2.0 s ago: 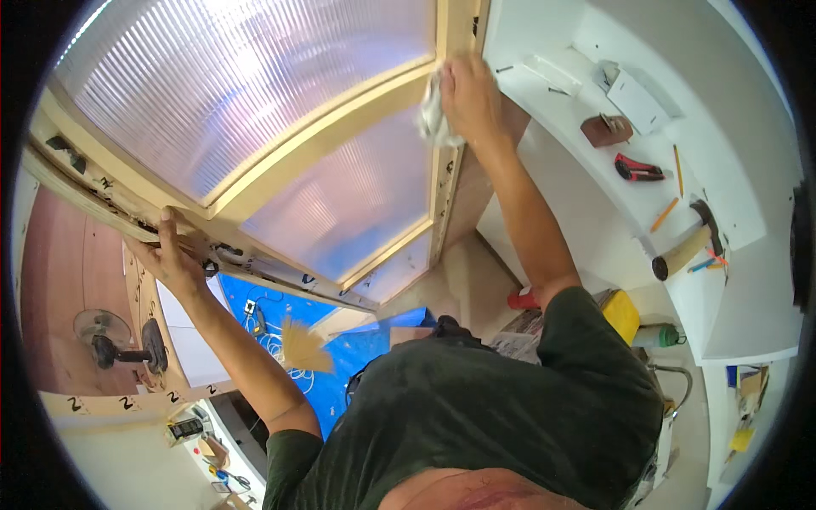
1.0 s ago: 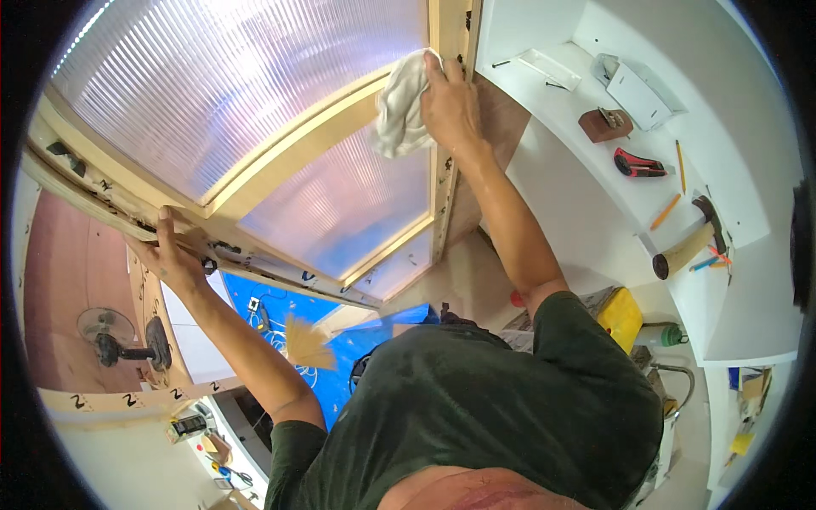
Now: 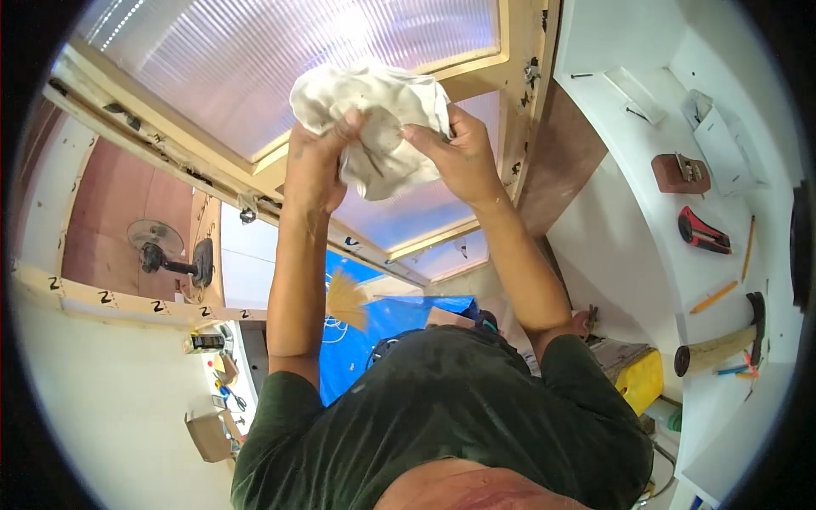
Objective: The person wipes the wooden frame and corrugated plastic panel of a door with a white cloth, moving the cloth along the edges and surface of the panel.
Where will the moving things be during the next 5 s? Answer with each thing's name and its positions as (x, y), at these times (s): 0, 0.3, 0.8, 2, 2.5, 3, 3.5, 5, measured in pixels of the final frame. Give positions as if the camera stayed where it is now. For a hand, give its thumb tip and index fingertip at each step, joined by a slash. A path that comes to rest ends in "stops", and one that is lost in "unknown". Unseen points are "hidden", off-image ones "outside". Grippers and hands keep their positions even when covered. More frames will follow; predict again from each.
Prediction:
white cloth: (372, 125) (303, 129) (477, 67) (484, 68) (404, 91) (412, 109) (426, 106) (342, 85)
left hand: (355, 108)/(354, 92) (282, 128)/(281, 105) (451, 66)/(452, 53) (456, 67)/(455, 52) (393, 82)/(389, 69) (416, 81)/(433, 60) (423, 77)/(466, 50) (433, 85)/(467, 55)
right hand: (401, 138)/(401, 118) (504, 76)/(510, 59) (487, 89)/(494, 65) (496, 211)/(488, 205) (486, 246)/(480, 244) (498, 251)/(493, 248) (502, 250)/(497, 248) (500, 273)/(497, 273)

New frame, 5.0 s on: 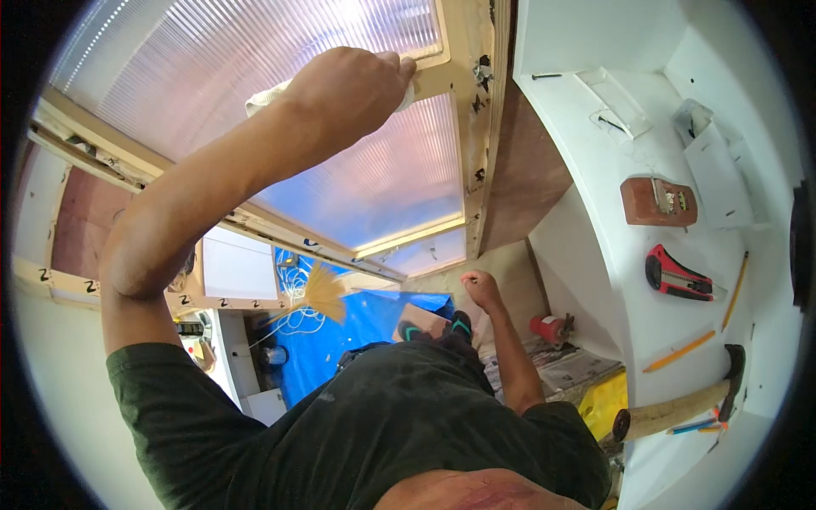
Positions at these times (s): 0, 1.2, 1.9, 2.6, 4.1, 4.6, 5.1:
white cloth: (270, 99) (298, 272) (317, 269) (320, 284) (363, 85) (379, 75) (411, 71)
left hand: (367, 92)/(408, 56) (293, 265)/(308, 230) (318, 253)/(326, 229) (323, 269)/(331, 251) (357, 68)/(358, 56) (376, 69)/(368, 56) (395, 67)/(387, 54)
right hand: (465, 280)/(463, 279) (438, 58)/(448, 59) (468, 62)/(472, 69) (423, 80)/(435, 56) (438, 101)/(430, 65) (431, 102)/(422, 70) (430, 105)/(424, 70)

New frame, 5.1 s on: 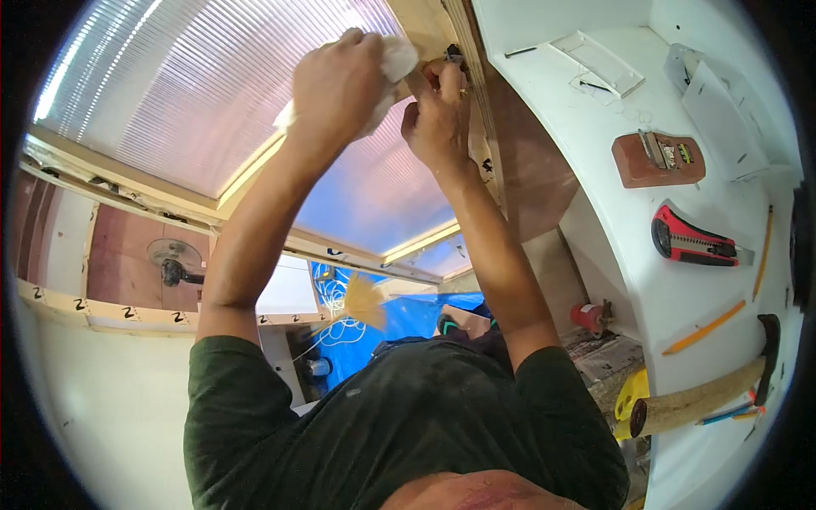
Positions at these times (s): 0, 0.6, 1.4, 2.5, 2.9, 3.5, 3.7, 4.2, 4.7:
white cloth: (390, 71) (403, 71) (292, 149) (338, 116) (236, 205) (226, 238) (229, 238) (238, 237) (242, 233)
left hand: (374, 70)/(364, 61) (380, 66)/(370, 55) (300, 120)/(299, 108) (332, 95)/(328, 84) (223, 181)/(217, 179) (206, 224)/(204, 220) (210, 224)/(208, 218) (222, 224)/(220, 224) (226, 220)/(222, 216)
right hand: (419, 101)/(404, 69) (422, 104)/(403, 70) (423, 100)/(401, 67) (434, 97)/(428, 74) (395, 68)/(406, 68) (368, 152)/(377, 159) (420, 122)/(425, 127) (458, 81)/(430, 42) (344, 117)/(373, 68)

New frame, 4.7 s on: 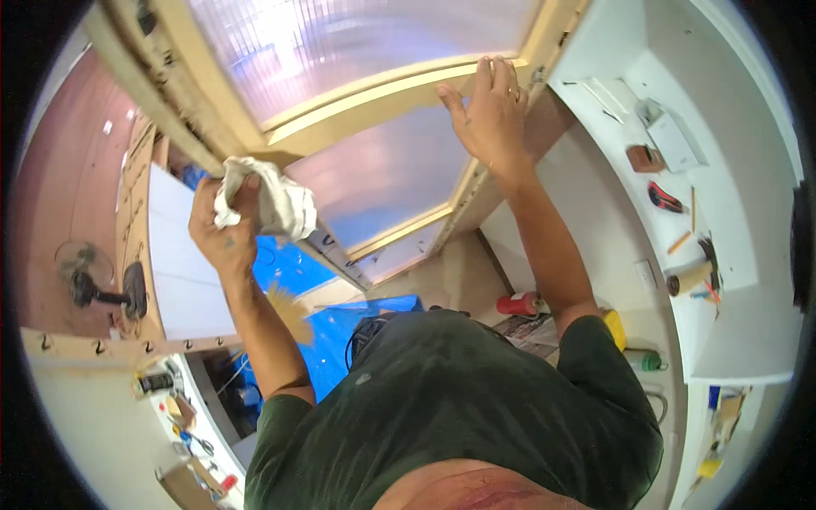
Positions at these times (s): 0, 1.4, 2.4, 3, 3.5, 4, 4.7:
white cloth: (270, 199) hidden (207, 54) (273, 161) (267, 79) hidden hidden
right hand: (444, 87)/(482, 57) (320, 131)/(318, 118) (325, 129)/(318, 118) (332, 130)/(323, 116) (298, 124)/(293, 58) unknown

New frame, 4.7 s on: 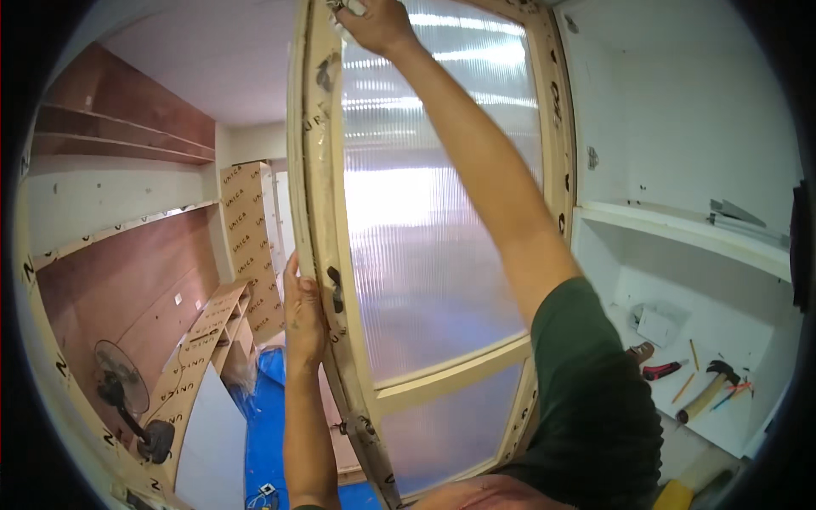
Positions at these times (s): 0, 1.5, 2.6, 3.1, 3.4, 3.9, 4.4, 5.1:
white cloth: (344, 10) (559, 176) hidden (560, 239) (556, 271) (578, 194) (561, 246) (558, 123)
right hand: (343, 7)/outside (560, 191)/(563, 170) (567, 194)/(566, 177) (576, 259)/(568, 238) (562, 288)/(556, 265) (573, 208)/(580, 191) (551, 265)/(558, 244) (551, 135)/(558, 121)

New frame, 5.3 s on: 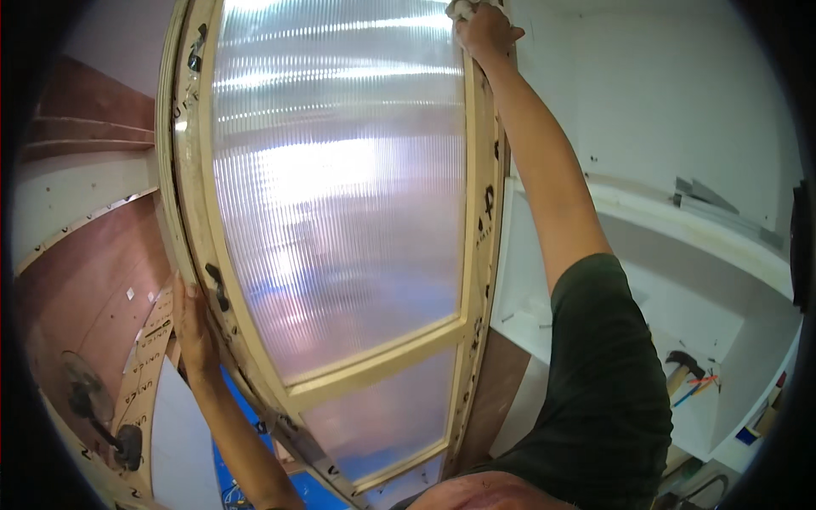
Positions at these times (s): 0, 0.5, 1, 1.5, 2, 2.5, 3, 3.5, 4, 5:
white cloth: (462, 11) (482, 117) (487, 63) (487, 174) (486, 246) (484, 212) (469, 225) (467, 311) (307, 390) (402, 360)
left hand: (187, 285)/(189, 265) (192, 287)/(191, 266) (181, 296)/(183, 274) (186, 287)/(192, 266) (190, 282)/(191, 260) (192, 280)/(192, 261) (183, 282)/(187, 266) (184, 270)/(193, 252) (182, 268)/(192, 248) (174, 276)/(174, 252)
right hand: (459, 24)/(473, 20) (466, 107)/(482, 95) (464, 31)/(481, 16) (471, 192)/(486, 178) (473, 258)/(483, 244) (473, 219)/(481, 203) (471, 236)/(474, 216) (467, 330)/(465, 316) (327, 399)/(319, 389) (384, 378)/(400, 360)

